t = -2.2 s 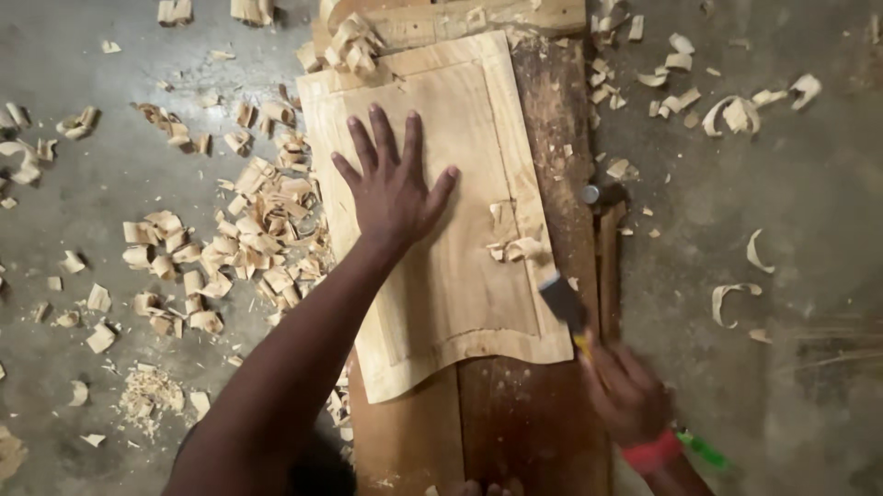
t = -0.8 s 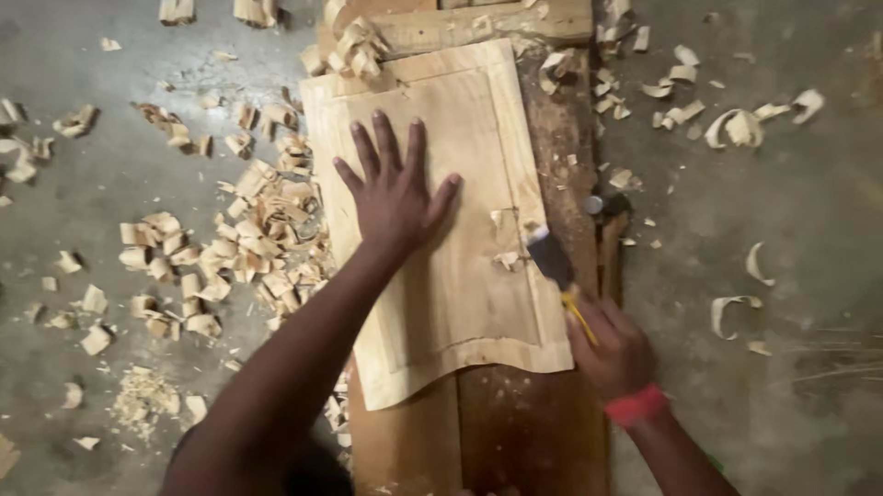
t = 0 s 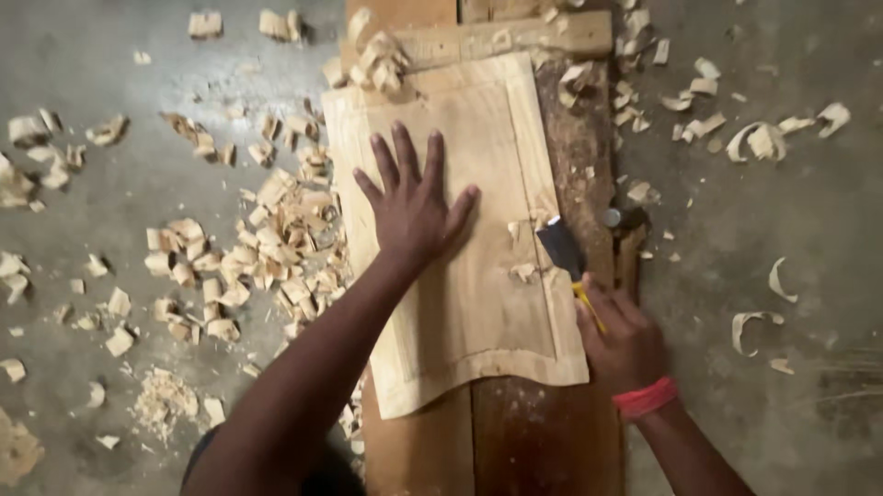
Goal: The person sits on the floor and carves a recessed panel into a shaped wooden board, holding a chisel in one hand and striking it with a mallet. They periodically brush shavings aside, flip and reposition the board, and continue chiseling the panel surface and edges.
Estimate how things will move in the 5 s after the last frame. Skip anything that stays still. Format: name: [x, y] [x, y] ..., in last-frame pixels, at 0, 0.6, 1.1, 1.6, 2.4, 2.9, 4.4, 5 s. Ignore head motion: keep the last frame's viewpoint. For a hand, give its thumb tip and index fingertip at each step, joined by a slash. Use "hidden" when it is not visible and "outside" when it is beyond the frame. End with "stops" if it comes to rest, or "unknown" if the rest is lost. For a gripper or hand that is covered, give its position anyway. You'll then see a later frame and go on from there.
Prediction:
shaped light wooden board: [457, 234] [456, 234] [456, 231] [459, 237] [458, 235] [454, 243] [336, 245] [336, 245]
yellow-handled chisel: [578, 287] [578, 292] [574, 250] [571, 249] [579, 252] stops
small green lighter: [721, 481] [721, 481] [721, 481] [721, 481] [721, 481] [693, 474] hidden hidden
left hand: [474, 191]/[434, 135] [476, 195]/[435, 139] [476, 193]/[435, 137] [473, 195]/[432, 139] [470, 186]/[426, 123] [476, 191]/[434, 131] outside outside
right hand: [583, 313]/[589, 284] [582, 307]/[587, 278] [576, 277]/[580, 253] [571, 262]/[580, 237] [592, 304]/[602, 284] [685, 450]/[714, 423] outside outside

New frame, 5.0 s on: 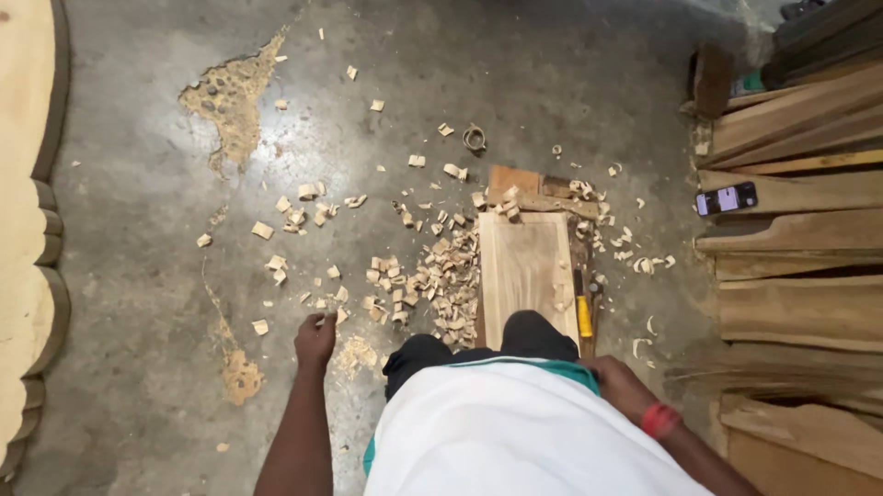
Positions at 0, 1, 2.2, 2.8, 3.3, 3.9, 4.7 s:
yellow-handled chisel: [582, 302] [582, 302] [578, 327] [561, 313] [555, 291] [562, 310] [562, 310]
left hand: [345, 296]/[328, 300] [379, 326]/[356, 323] [529, 243]/[507, 211] [534, 243]/[512, 211] stops
right hand: [572, 386]/[565, 377] [661, 458]/[639, 449] [577, 341]/[580, 328] [562, 327]/[563, 317] [557, 309]/[559, 301] [564, 326]/[565, 317] [561, 316]/[564, 307]

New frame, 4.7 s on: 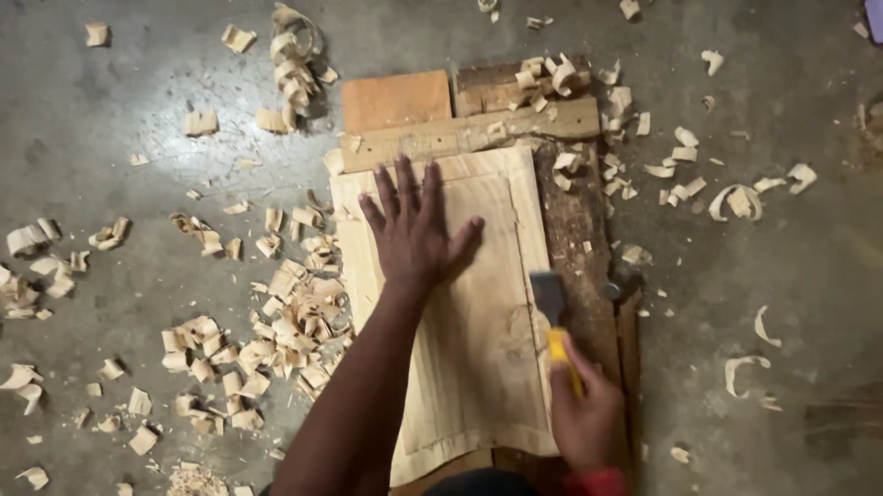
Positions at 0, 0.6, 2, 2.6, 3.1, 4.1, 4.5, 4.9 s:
yellow-handled chisel: [557, 336] [548, 329] [556, 327] [551, 316] [558, 348] [555, 337] [560, 285] [543, 220]
right hand: [555, 353]/[563, 326] [551, 354]/[559, 331] [557, 374]/[565, 349] [560, 366]/[569, 338] [555, 359]/[561, 337] [551, 348]/[558, 322] [554, 308]/[563, 284] [549, 263]/[554, 241]

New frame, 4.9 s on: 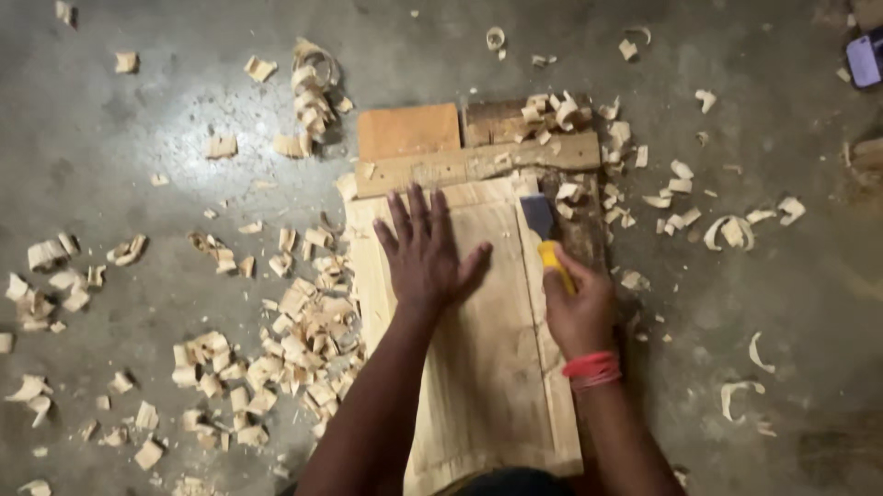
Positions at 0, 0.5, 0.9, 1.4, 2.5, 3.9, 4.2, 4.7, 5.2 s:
shaped light wooden board: [462, 335] [467, 333] [466, 324] [464, 319] [470, 383] [478, 338] [481, 333] stops
yellow-handled chisel: [548, 249] [566, 206] [602, 374] [586, 392] [685, 348] [684, 360] stops
left hand: [487, 242]/[433, 189] [488, 241]/[426, 186] [444, 263]/[415, 196] [429, 386]/[378, 373] outside/[533, 438] [395, 365]/[379, 384] [398, 372]/[384, 377] [401, 365]/[382, 374] [386, 350]/[379, 364]
right hand: [550, 286]/[555, 265] [566, 235]/[577, 214] [587, 398]/[605, 377] [576, 411]/[588, 395] [667, 354]/[686, 351] [657, 375]/[699, 355] [532, 427]/[562, 389] [541, 425]/[555, 387] [542, 428]/[554, 389]

